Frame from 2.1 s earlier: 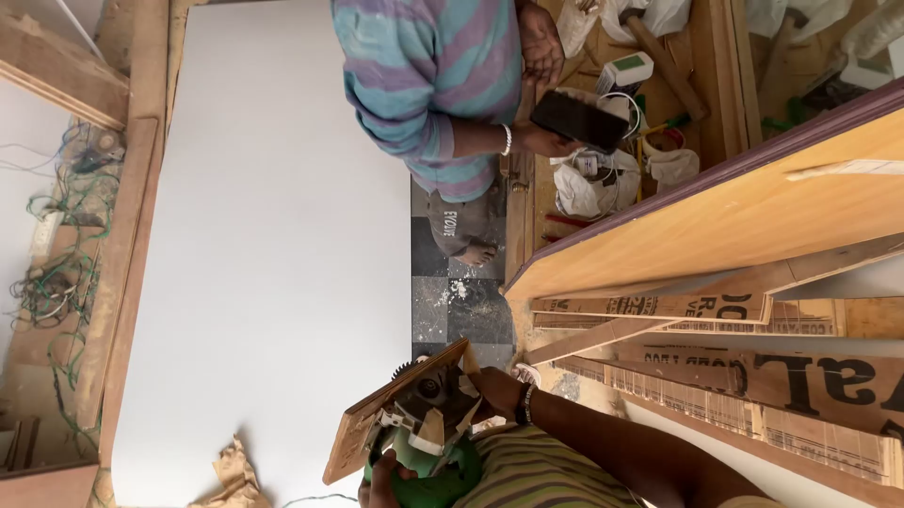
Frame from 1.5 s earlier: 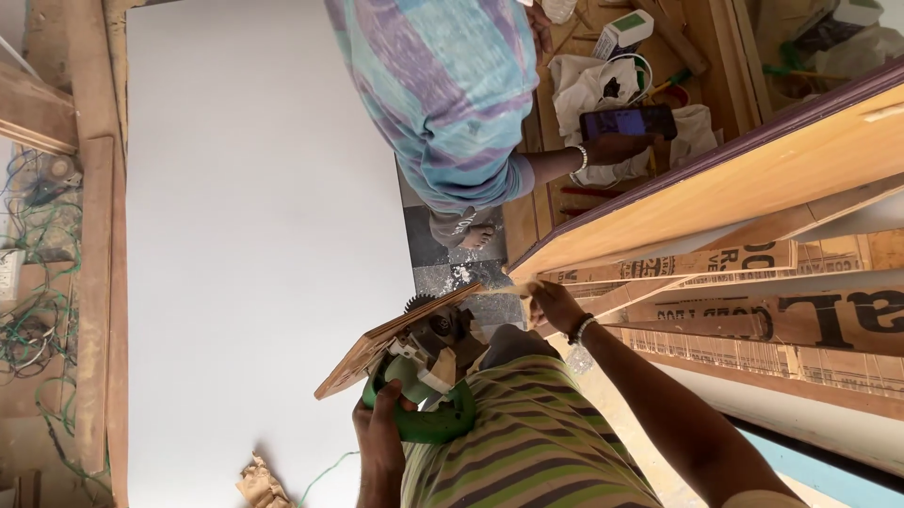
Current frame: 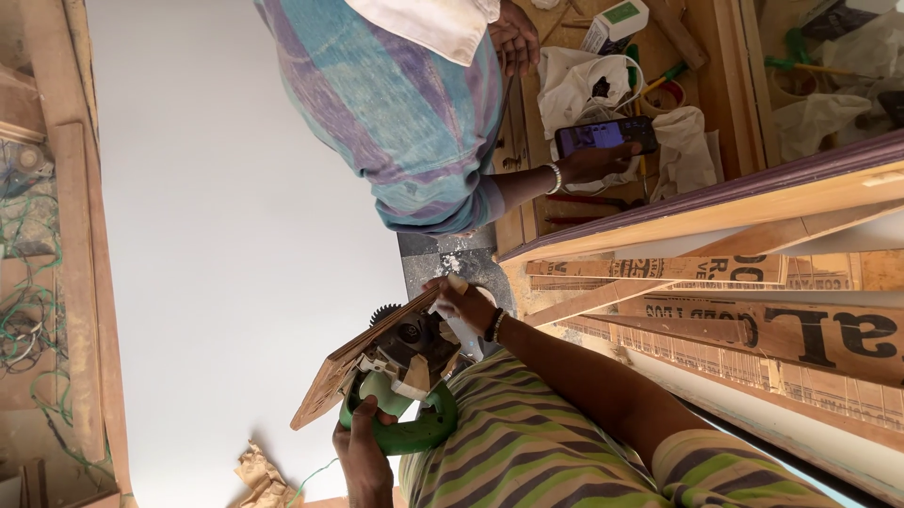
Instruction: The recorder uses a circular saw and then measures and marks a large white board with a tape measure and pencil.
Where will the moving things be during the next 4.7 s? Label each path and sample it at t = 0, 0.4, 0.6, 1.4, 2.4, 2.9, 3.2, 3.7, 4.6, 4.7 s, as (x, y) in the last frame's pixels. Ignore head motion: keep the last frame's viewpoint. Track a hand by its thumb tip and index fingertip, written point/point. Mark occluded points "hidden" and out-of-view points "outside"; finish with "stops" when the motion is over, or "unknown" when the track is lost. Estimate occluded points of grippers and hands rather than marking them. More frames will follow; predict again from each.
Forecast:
green circular saw with wooden base plate: (394, 373) (401, 390) (420, 400) (424, 468) (352, 455) (335, 425) (326, 459) (335, 476) (348, 456) (347, 454)
scrap of beige masking tape: (455, 286) (448, 272) (442, 290) hidden hidden (470, 258) stops
left hand: (370, 398)/(381, 413) (381, 417)/(390, 421) (410, 423)/(414, 426) (412, 499)/(419, 497) (348, 486)/(350, 480) (348, 485)/(362, 479) outside outside (352, 501)/(347, 491) (351, 499)/(349, 488)
right hand: (442, 282)/(429, 288) (434, 267)/(435, 286) (425, 294)/(439, 308) (431, 298)/(435, 316) (463, 313)/(472, 287) (328, 286)/(308, 325) (311, 309)/(306, 341) (333, 324)/(319, 370) (339, 338)/(340, 366) (337, 341)/(338, 368)

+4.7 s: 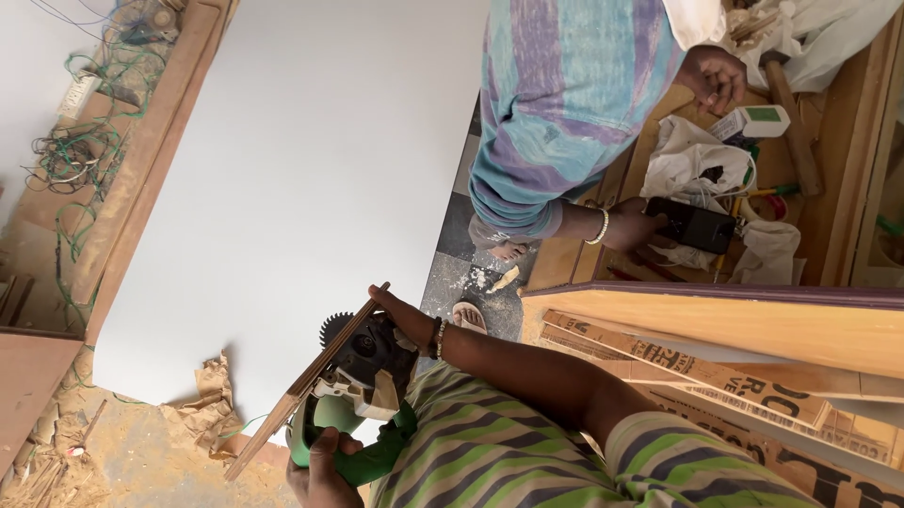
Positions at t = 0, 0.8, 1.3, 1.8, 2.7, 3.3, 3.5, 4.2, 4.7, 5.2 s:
green circular saw with wooden base plate: (339, 392) (353, 387) (357, 395) (357, 395) (350, 378) (349, 376) (348, 376) (351, 378) (348, 377) (366, 362)
left hand: (330, 433)/(329, 424) (342, 429)/(340, 424) (346, 430)/(343, 424) (353, 428)/(348, 422) (352, 420)/(345, 414) (350, 415)/(341, 413) (349, 416)/(338, 413) (348, 417)/(341, 413) (348, 423)/(347, 421) (359, 438)/(348, 425)
right hand: (375, 287)/(360, 313) (400, 293)/(380, 298) (392, 298)/(385, 325) (395, 302)/(388, 318) (389, 285)/(368, 297) (389, 285)/(370, 301) (389, 286)/(372, 298) (392, 282)/(370, 291) (383, 271)/(366, 279) (422, 267)/(397, 293)

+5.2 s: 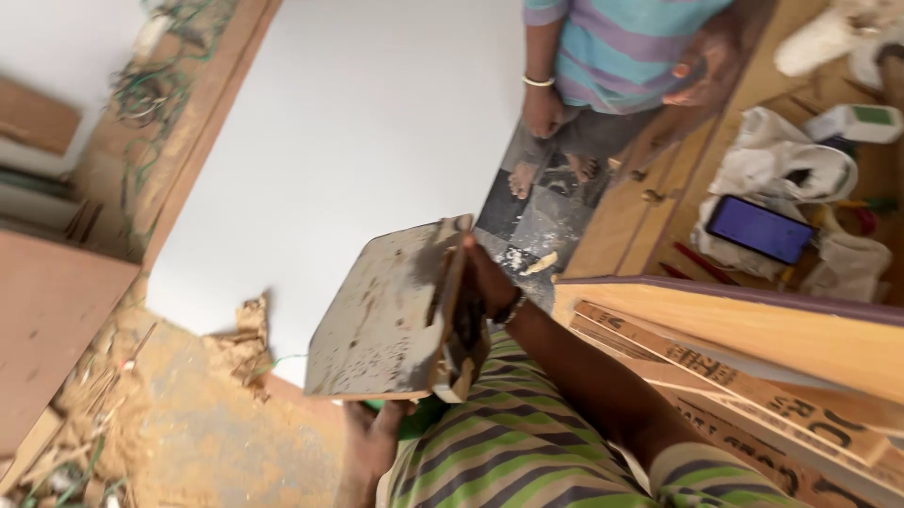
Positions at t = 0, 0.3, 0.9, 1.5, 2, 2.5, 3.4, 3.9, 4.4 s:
green circular saw with wooden base plate: (405, 322) (405, 320) (405, 323) (405, 326) (403, 331) (409, 331) (418, 326) (436, 324) (431, 323)
left hand: (392, 393)/(382, 379) (408, 380)/(392, 364) (409, 375)/(409, 372) (410, 373)/(409, 371) (415, 372)/(413, 377) (420, 373)/(407, 359) (419, 374)/(406, 372) (433, 376)/(416, 377) (432, 384)/(408, 369)
right hand: (472, 237)/(443, 260) (480, 237)/(451, 252) (473, 242)/(450, 257) (466, 245)/(443, 257) (460, 248)/(439, 258) (464, 246)/(439, 258) (474, 252)/(449, 268) (470, 273)/(444, 292) (476, 268)/(447, 289)

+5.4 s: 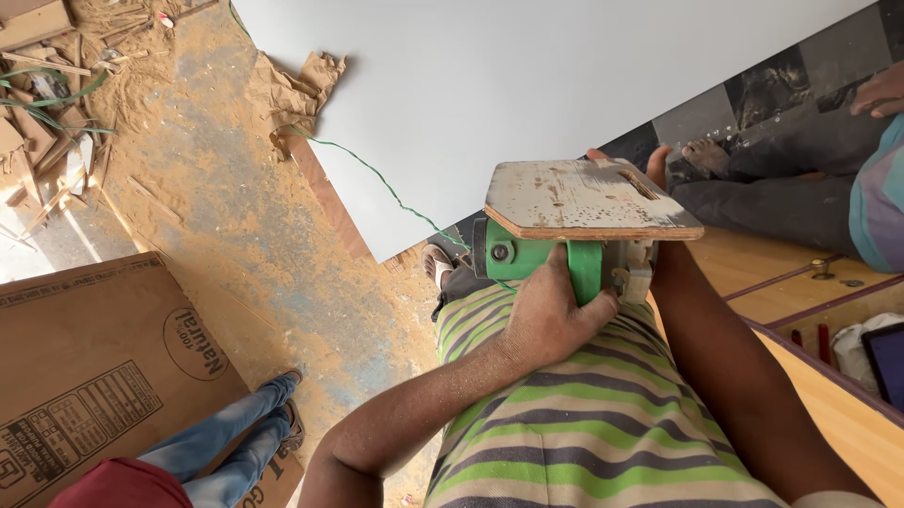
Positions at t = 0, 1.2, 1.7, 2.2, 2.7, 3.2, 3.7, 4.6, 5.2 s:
green circular saw with wooden base plate: (582, 226) (542, 266) (548, 267) (545, 266) (545, 271) (515, 276) (493, 277) (428, 303) (413, 312)
left hand: (611, 296)/(577, 261) (581, 331)/(561, 296) (587, 330)/(560, 296) (581, 329)/(556, 295) (577, 335)/(553, 300) (511, 344)/(508, 332) (494, 344)/(490, 334) (429, 366)/(428, 354) (414, 374)/(412, 362)
right hand: (669, 154)/(599, 157) (696, 204)/(633, 202) (644, 222)/(590, 230) (621, 207)/(571, 221) (607, 210)/(571, 223) (611, 177)/(545, 181) (585, 173)/(524, 187) (459, 189)/(436, 211) (443, 199)/(431, 223)

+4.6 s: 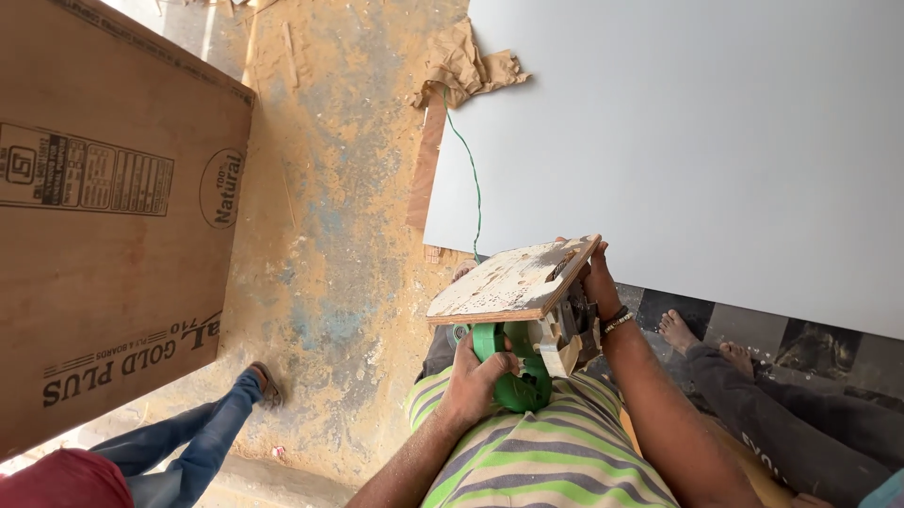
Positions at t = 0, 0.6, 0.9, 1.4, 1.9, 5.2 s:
green circular saw with wooden base plate: (518, 308) (501, 305) (508, 310) (499, 316) (469, 317) (420, 318)
left hand: (509, 359)/(507, 348) (496, 355)/(493, 345) (503, 361)/(499, 350) (492, 359)/(489, 348) (449, 348)/(448, 347) (442, 304)/(448, 303)
right hand: (603, 241)/(558, 242) (584, 239)/(547, 248) (597, 258)/(551, 270) (594, 281)/(549, 286) (555, 258)/(515, 274) unknown

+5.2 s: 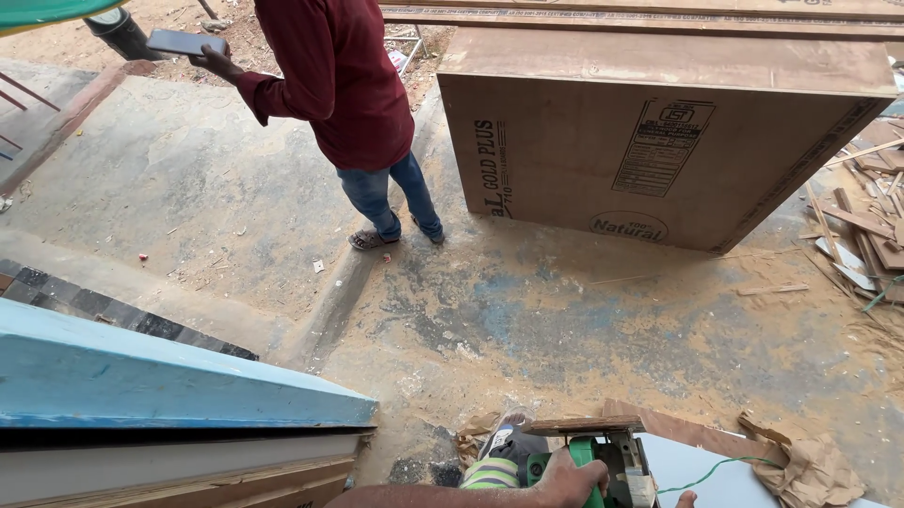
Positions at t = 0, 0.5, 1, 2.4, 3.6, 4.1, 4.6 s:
green circular saw with wooden base plate: (579, 454) (587, 462) (596, 471) (579, 432) (704, 283) (829, 336) (882, 381)
left hand: (598, 484)/(599, 490) (605, 501)/(603, 496) (607, 501)/(594, 497) (575, 442)/(571, 445) (675, 266)/(678, 272) unknown

